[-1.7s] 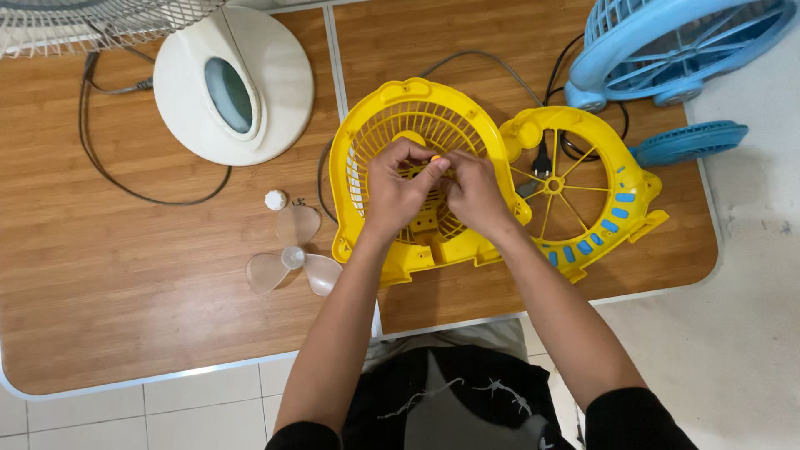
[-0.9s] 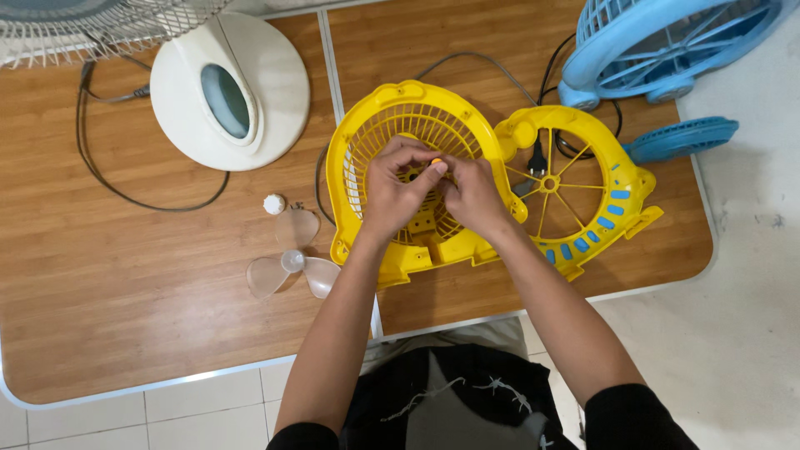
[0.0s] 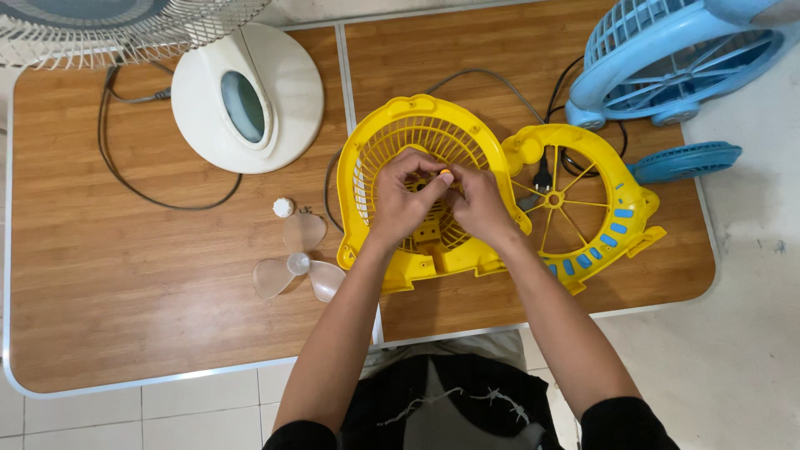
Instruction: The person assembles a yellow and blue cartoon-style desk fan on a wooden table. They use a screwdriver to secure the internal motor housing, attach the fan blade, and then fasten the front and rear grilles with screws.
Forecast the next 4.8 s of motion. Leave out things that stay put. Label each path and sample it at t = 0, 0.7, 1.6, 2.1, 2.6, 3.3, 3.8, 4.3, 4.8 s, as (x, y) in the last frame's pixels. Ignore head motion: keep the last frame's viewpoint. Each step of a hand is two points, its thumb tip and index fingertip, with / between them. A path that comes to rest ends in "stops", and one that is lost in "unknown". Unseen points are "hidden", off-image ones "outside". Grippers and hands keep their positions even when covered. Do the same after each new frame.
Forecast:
black screwdriver with orange cap: (445, 175) (439, 164) (414, 181) (404, 180) (405, 184) (405, 181) (377, 166) hidden hidden
left hand: (448, 176)/(442, 172) (443, 166)/(440, 157) (417, 191)/(409, 177) (412, 188)/(397, 179) (404, 192)/(405, 179) (409, 186)/(412, 172) (391, 166)/(390, 152) (415, 240)/(395, 195) (409, 225)/(395, 188)
right hand: (448, 192)/(439, 173) (438, 184)/(434, 163) (414, 195)/(415, 183) (409, 195)/(401, 182) (405, 196)/(409, 184) (410, 192)/(399, 176) (419, 203)/(416, 170) (445, 231)/(430, 166) (452, 219)/(431, 161)

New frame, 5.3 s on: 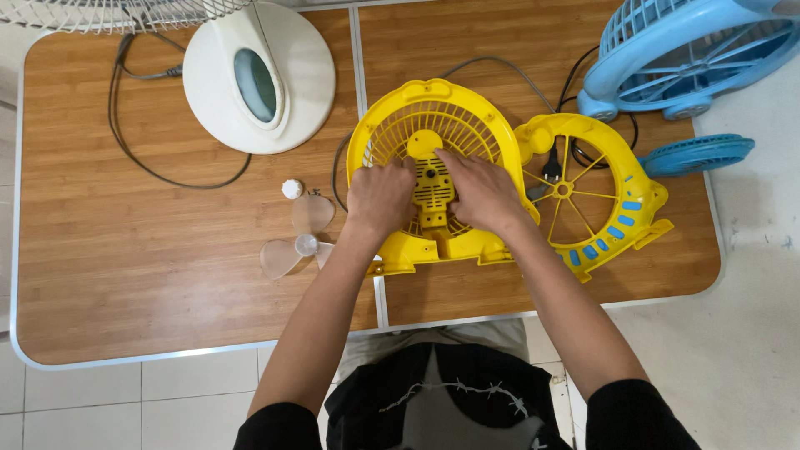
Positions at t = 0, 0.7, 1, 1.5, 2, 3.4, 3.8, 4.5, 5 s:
black screwdriver with orange cap: hidden hidden hidden hidden hidden hidden hidden (268, 225) (300, 203)
yellow fan rear grille with motor housing: (432, 177) (436, 177) (438, 176) (456, 165) (456, 165) (455, 179) (449, 184) (444, 176) (448, 174)
translucent three-blade fan propeller: (306, 245) (306, 245) (306, 245) (322, 238) (316, 233) (268, 225) (272, 228) (268, 222) (258, 219)
left hand: (406, 205)/(402, 175) (411, 207)/(406, 175) (408, 195)/(403, 171) (319, 227)/(308, 207) (312, 255)/(298, 228) (288, 213)/(284, 190) (292, 209)/(289, 195) (276, 230)/(269, 213) (287, 209)/(295, 199)
right hand: (456, 209)/(442, 150) (460, 202)/(442, 151) (431, 199)/(417, 148) (339, 210)/(323, 191) (334, 210)/(321, 197) (333, 195)/(317, 183) (336, 186)/(321, 177) (306, 191)/(295, 186) (336, 180)/(320, 176)

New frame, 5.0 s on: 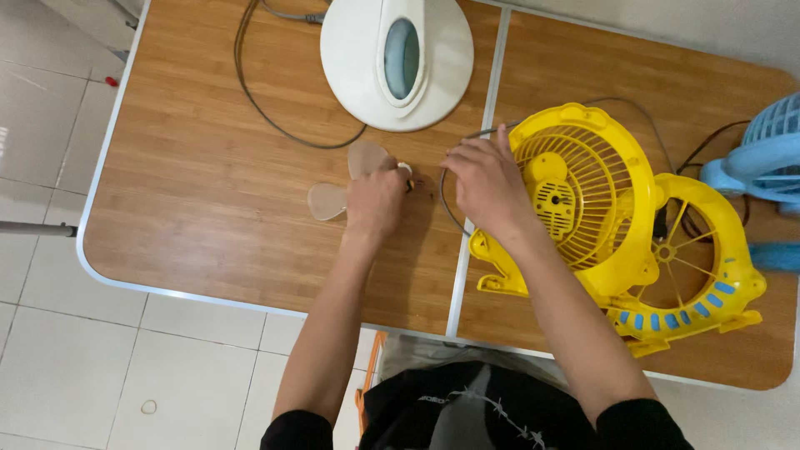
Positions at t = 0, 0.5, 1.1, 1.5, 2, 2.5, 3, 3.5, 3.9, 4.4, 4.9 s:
black screwdriver with orange cap: (409, 185) (415, 184) (420, 178) (451, 165) (541, 173) hidden hidden hidden hidden hidden (587, 133)
yellow fan rear grille with motor housing: (570, 201) (574, 202) (577, 204) (578, 213) (578, 213) (567, 220) stops
left hand: (394, 186)/(404, 179) (397, 178)/(398, 177) (427, 184)/(420, 175) (487, 172)/(483, 166) (568, 181)/(563, 172) (549, 165)/(555, 162) (540, 177)/(539, 172) (540, 179)/(536, 179) (542, 178)/(534, 178) (549, 179)/(547, 170) (590, 145)/(596, 123)
right hand: (463, 175)/(446, 165) (463, 174)/(449, 166) (462, 169)/(452, 160) (502, 170)/(502, 159) (570, 189)/(580, 161) (546, 214)/(559, 187) (544, 219)/(558, 190) (544, 218)/(560, 193) (544, 218)/(557, 191) stops

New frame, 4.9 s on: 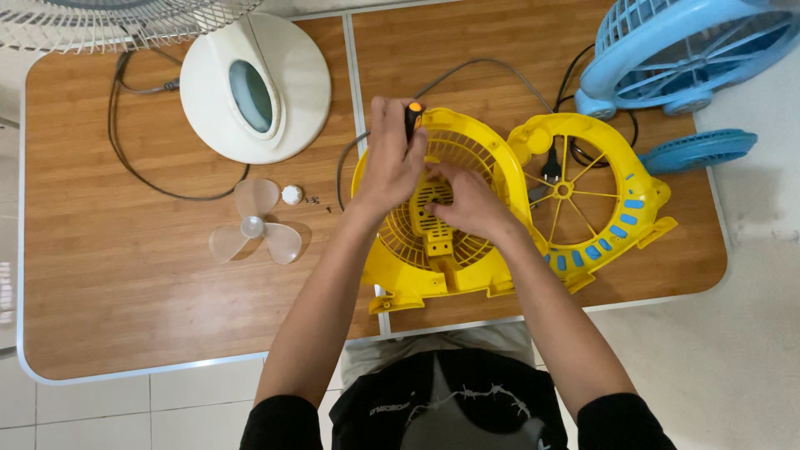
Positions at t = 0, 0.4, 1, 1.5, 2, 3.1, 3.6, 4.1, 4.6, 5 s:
black screwdriver with orange cap: (411, 119) (408, 130) (415, 138) (416, 141) (417, 139) (424, 145) (425, 145) (427, 152) stops
left hand: (421, 128)/(414, 107) (423, 140)/(411, 119) (427, 150)/(415, 129) (427, 154)/(416, 131) (423, 153)/(419, 124) (424, 150)/(426, 134) (431, 147)/(417, 137) (439, 156)/(437, 139) (432, 154)/(432, 141) (436, 157)/(428, 138)
right hand: (427, 208)/(431, 177) (428, 211)/(431, 179) (426, 212)/(429, 174) (427, 212)/(430, 178) (426, 213)/(427, 170) (427, 164)/(423, 149) (428, 164)/(422, 147) (430, 167)/(424, 147) (431, 170)/(425, 156) (424, 170)/(417, 151)

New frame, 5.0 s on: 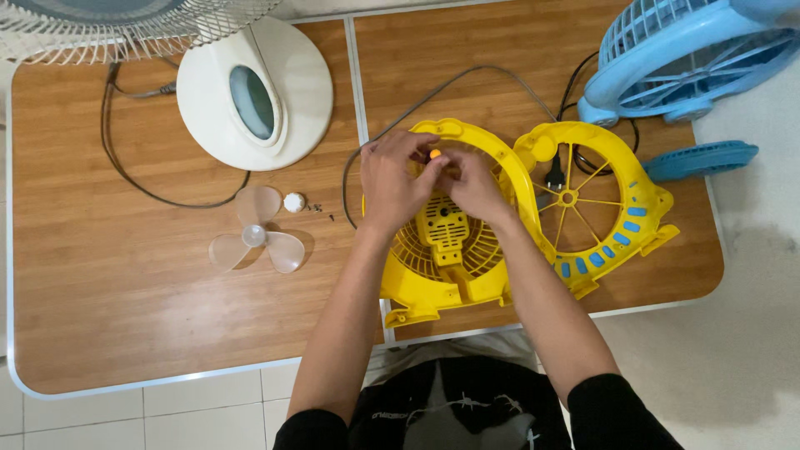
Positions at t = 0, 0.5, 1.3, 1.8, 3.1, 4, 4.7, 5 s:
left hand: (444, 162)/(436, 143) (438, 162)/(429, 144) (428, 162)/(433, 145) (432, 163)/(431, 146) (443, 161)/(438, 146) (440, 162)/(429, 155) (442, 163)/(425, 158) (443, 164)/(432, 155)

